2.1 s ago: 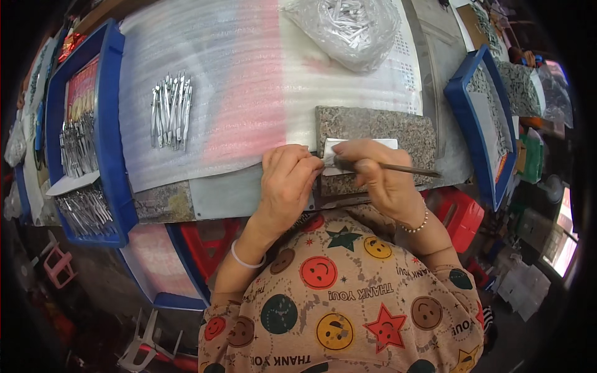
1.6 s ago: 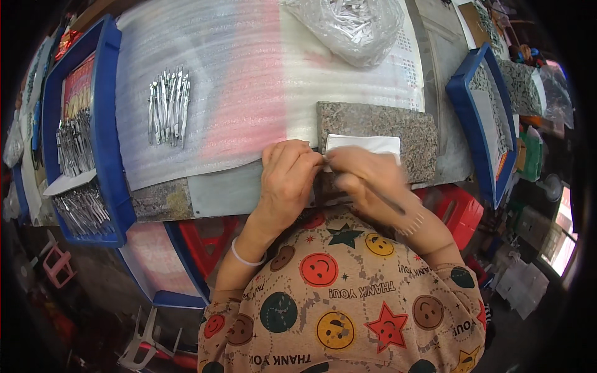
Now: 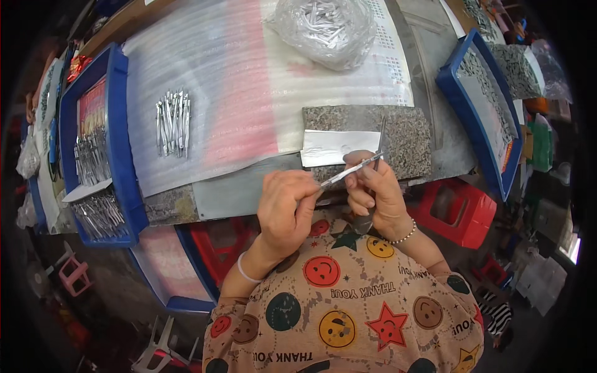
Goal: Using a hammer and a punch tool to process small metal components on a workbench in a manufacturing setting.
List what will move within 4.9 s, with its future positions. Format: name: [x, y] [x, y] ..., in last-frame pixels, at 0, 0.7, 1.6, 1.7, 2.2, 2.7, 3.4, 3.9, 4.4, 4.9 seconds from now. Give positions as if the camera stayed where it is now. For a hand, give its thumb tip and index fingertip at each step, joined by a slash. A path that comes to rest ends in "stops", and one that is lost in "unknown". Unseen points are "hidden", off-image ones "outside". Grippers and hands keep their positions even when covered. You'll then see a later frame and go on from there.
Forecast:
dark-handled metal file tool: [375, 168] [364, 168] [339, 165] [336, 164] [353, 172] [396, 156] [392, 155] [365, 174] [322, 200] [317, 208]
slim silver metal strip: [350, 172] [345, 177] [316, 179] [313, 176] [172, 139] hidden hidden hidden hidden hidden
left hand: [313, 189]/[311, 188] [317, 191]/[315, 173] [284, 198]/[291, 175] [282, 201]/[289, 182] [167, 154]/[167, 142] [214, 151]/[212, 145] [204, 208]/[238, 237] [181, 241]/[215, 248] [109, 197]/[108, 189] [99, 163]/[97, 162]
right hand: [361, 170]/[350, 166] [337, 179]/[333, 178] [319, 173]/[316, 174] [315, 170]/[312, 171] [325, 175]/[319, 171] [375, 160]/[372, 152] [376, 160]/[372, 152] [347, 175]/[338, 165] [308, 202]/[301, 195] [308, 213]/[301, 202]

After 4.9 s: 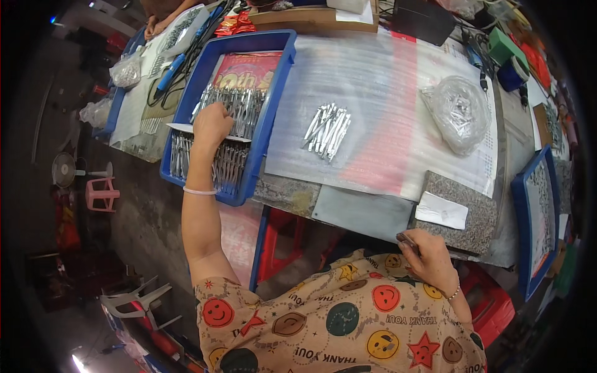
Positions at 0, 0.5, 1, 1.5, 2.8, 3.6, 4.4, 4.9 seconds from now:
dark-handled metal file tool: [412, 246] [406, 243] [408, 242] [438, 228] [461, 104] [463, 196] [462, 220] [452, 244]
slim silver metal strip: hidden [322, 183] [338, 242] [391, 204] [395, 233] [415, 233] [411, 233] [422, 239]
small white-silver clip piece: hidden hidden hidden hidden hidden [430, 200] [437, 216] [421, 223]
left hand: [226, 119]/[223, 117] [307, 182]/[316, 178] [322, 214]/[346, 227] [378, 199]/[373, 203] [388, 223]/[398, 221] [420, 216]/[424, 215] [408, 209]/[413, 204] [408, 203]/[418, 204]
right hand: [404, 247]/[403, 237] [400, 248]/[400, 238] [407, 249]/[407, 238] [433, 232]/[433, 223] [459, 117]/[458, 111] [445, 190]/[444, 187] [432, 227]/[436, 222] [431, 237]/[430, 227]

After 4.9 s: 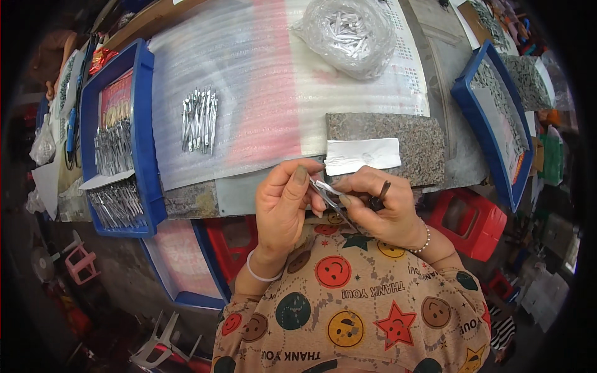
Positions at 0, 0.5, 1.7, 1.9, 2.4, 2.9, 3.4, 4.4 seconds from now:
dark-handled metal file tool: [380, 198] [357, 223] [399, 177] [402, 168] [380, 162] [374, 173] [384, 169] [421, 184]
slim silver metal strip: [334, 205] [328, 198] [351, 163] [353, 165] [341, 165] [340, 163] [354, 166] [361, 165]
small white-silver clip piece: [326, 186] [317, 185] [337, 163] [343, 165] [339, 164] [342, 165] stops
left hand: [296, 171]/[315, 164] [298, 172]/[314, 168] [325, 169]/[324, 163] [329, 167]/[330, 163] [329, 171]/[332, 164] [332, 170]/[333, 164] [330, 172]/[331, 166] [323, 167]/[324, 165]
right hand: [349, 197]/[339, 188] [341, 206]/[332, 193] [367, 173]/[367, 166] [370, 163]/[368, 159] [349, 162]/[351, 160] [343, 171]/[345, 163] [375, 168]/[368, 162] [409, 179]/[403, 173]

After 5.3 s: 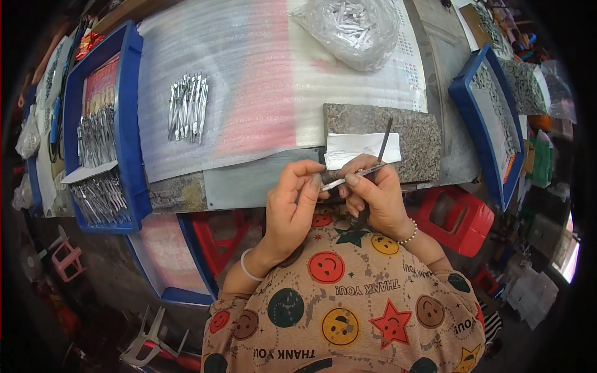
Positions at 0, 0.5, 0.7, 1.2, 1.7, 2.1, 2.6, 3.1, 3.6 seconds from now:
dark-handled metal file tool: [378, 164] [371, 163] [365, 162] [346, 156] [441, 178] [395, 174] [429, 164] [416, 205] [385, 207]
slim silver metal strip: [352, 177] [350, 175] [340, 177] [324, 162] [366, 151] [348, 156] [355, 154] [179, 124] hidden
small white-silver clip piece: [332, 185] [330, 183] [319, 186] [308, 174] hidden hidden hidden hidden hidden
left hand: [321, 184]/[317, 169] [315, 184]/[314, 165] [303, 181]/[303, 161] [296, 188]/[291, 168] [347, 158]/[346, 154] [336, 167]/[341, 154] [336, 164]/[340, 155] [180, 132]/[178, 131] [136, 218]/[167, 217]
right hand: [349, 175]/[344, 174] [339, 177]/[333, 176] [332, 176]/[326, 175] [319, 160]/[317, 160] [470, 165]/[434, 172] [378, 162]/[366, 153] [421, 154]/[392, 147] [416, 205]/[390, 175] [375, 199]/[356, 184]

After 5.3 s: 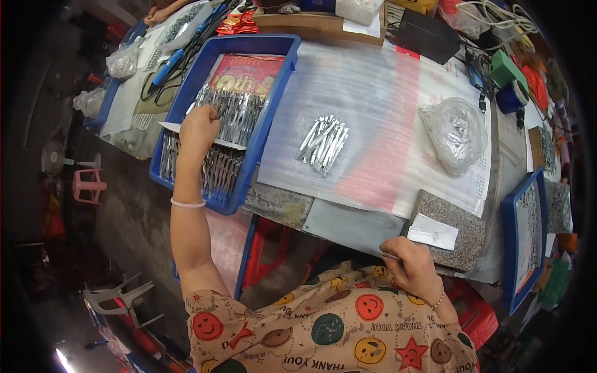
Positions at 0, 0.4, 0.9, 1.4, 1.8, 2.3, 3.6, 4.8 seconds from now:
dark-handled metal file tool: [396, 257] [390, 260] [464, 220] [453, 130] [448, 128] [455, 124] [446, 212] [438, 249]
slim silver metal strip: hidden hidden [324, 213] [371, 258] [357, 257] [368, 256] [403, 242] [394, 253]
small white-silver clip piece: hidden hidden hidden hidden hidden hidden [421, 234] [403, 239]
left hand: [213, 119]/[211, 113] [220, 122]/[217, 120] [320, 215]/[316, 209] [348, 228]/[368, 246] [336, 219]/[359, 238] [359, 232]/[375, 231] [410, 232]/[415, 222] [390, 226]/[396, 224]
right hand: [389, 260]/[386, 251] [389, 263]/[387, 254] [446, 212]/[443, 208] [459, 140]/[457, 132] [458, 138]/[454, 128] [458, 136]/[456, 124] [425, 238]/[425, 200] [412, 254]/[410, 244]

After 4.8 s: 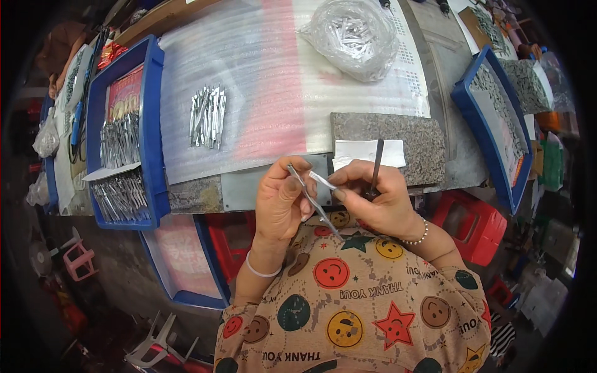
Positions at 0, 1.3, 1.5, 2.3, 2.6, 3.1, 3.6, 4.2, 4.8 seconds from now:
dark-handled metal file tool: [375, 175] [367, 223] [396, 208] [398, 175] [420, 210] [402, 160] [408, 194] [397, 180] [411, 173]
slim silver metal strip: [314, 202] [342, 184] [370, 179] [356, 161] [363, 162] [353, 163] [361, 163] [357, 162] [364, 163]
small white-silver clip piece: [322, 181] [330, 179] [363, 177] [348, 161] stops
left hand: [291, 175]/[304, 167] [324, 174]/[335, 171] [350, 180]/[353, 172] [337, 170]/[337, 162] [333, 171]/[335, 164] stops
right hand: [341, 194]/[333, 184] [361, 200]/[353, 187] [387, 185]/[386, 169] [378, 169]/[372, 164] [355, 175]/[357, 167] [381, 152]/[367, 150] [390, 183]/[377, 168] [385, 170]/[374, 165] [408, 161]/[393, 162]

